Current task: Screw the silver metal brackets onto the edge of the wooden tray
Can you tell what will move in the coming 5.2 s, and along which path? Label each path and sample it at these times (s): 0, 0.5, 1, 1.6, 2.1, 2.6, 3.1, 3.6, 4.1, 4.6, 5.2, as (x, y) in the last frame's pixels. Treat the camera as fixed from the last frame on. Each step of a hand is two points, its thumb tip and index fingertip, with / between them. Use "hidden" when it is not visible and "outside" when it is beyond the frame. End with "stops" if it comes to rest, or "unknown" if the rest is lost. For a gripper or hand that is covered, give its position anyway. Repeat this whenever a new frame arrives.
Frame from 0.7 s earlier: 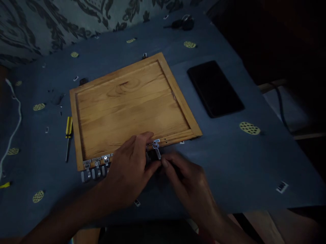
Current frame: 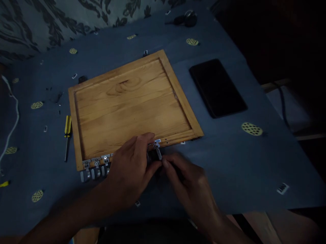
silver metal bracket strip with hooks: (110, 159) (110, 159) (110, 160) (110, 158) (111, 158) (110, 159) (110, 159) (110, 159) (126, 156) (130, 147) (130, 146)
left hand: (155, 157)/(156, 139) (154, 158)/(157, 138) (154, 158)/(156, 137) (155, 158)/(156, 136) (154, 159)/(156, 136) (155, 159)/(155, 136) (156, 159)/(155, 134) (156, 159)/(153, 132) (116, 149)/(118, 136) (44, 117)/(41, 115) (69, 110)/(65, 105)
right hand: (164, 160)/(159, 170) (165, 161)/(159, 168) (164, 160)/(159, 168) (175, 159)/(157, 155) (174, 155)/(157, 147) (172, 156)/(158, 149) (172, 156)/(157, 149) (171, 155)/(157, 149) (177, 152)/(156, 149) (181, 148)/(157, 146) (181, 147)/(157, 145)

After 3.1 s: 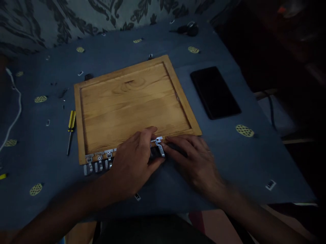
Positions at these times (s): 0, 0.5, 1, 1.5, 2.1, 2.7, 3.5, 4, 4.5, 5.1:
silver metal bracket strip with hooks: (114, 153) (113, 153) (129, 151) (132, 144) (131, 143) (128, 147) (127, 154) (127, 156) (127, 157) (127, 159)
left hand: (157, 155)/(158, 131) (157, 156)/(157, 129) (122, 143)/(123, 131) (47, 111)/(44, 109) (72, 106)/(68, 101) (64, 107)/(61, 103) (157, 140)/(157, 141) (157, 139)/(158, 141) (157, 138)/(159, 143) (159, 139)/(160, 145)
right hand: (173, 153)/(159, 146) (172, 151)/(158, 146) (177, 149)/(158, 146) (181, 146)/(158, 144) (181, 145)/(158, 143) (179, 147)/(157, 145) (174, 148)/(155, 145) stops

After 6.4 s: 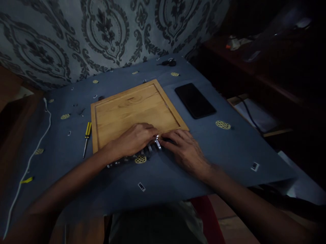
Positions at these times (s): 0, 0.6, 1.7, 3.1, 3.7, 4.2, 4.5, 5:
yellow-handled screwdriver: (88, 135) (88, 135) (88, 135) (88, 135) (87, 137) (61, 122) hidden (151, 117)
silver metal bracket strip with hooks: (132, 157) (132, 157) (132, 156) (131, 147) (130, 148) (129, 149) (130, 149) (132, 149)
left hand: (155, 137)/(157, 138) (154, 137)/(158, 138) (153, 136)/(155, 139) (85, 123)/(88, 121) (91, 125)/(89, 125) (69, 113)/(64, 112) (125, 72)/(110, 79) (154, 111)/(149, 106)

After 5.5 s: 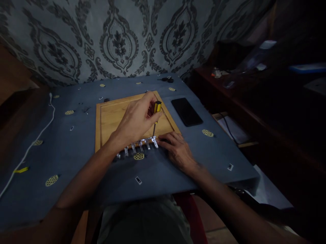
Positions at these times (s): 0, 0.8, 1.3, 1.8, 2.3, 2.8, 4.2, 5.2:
yellow-handled screwdriver: (156, 115) (157, 116) (157, 118) (154, 121) (152, 121) (152, 123) (154, 121) (156, 119)

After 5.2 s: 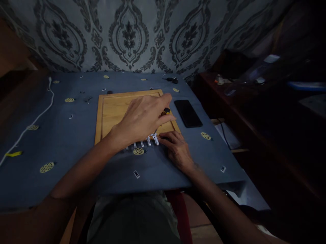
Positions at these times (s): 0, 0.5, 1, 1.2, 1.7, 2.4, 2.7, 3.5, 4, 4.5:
yellow-handled screwdriver: (164, 115) (161, 116) (160, 120) (161, 122) (163, 116) (165, 113) (166, 112) (165, 112) (166, 111) (157, 128)
left hand: (168, 115)/(165, 110) (158, 109)/(170, 108) (168, 112)/(166, 113) (171, 114)/(165, 114) (166, 112)/(168, 110) (168, 113)/(170, 113) (163, 111)/(174, 108) (164, 110)/(174, 108) (164, 112)/(172, 110) (165, 112)/(173, 113)

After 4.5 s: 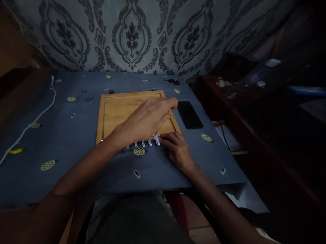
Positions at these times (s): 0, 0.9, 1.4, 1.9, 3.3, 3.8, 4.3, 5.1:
yellow-handled screwdriver: (159, 129) (157, 131) (157, 131) (166, 115) (157, 132) stops
left hand: (167, 113)/(175, 114) (169, 117)/(168, 114) (165, 115)/(169, 113) (166, 116)/(172, 111) (164, 114)/(168, 116) (167, 116)/(169, 113) (166, 118)/(168, 114) (165, 115)/(165, 116)

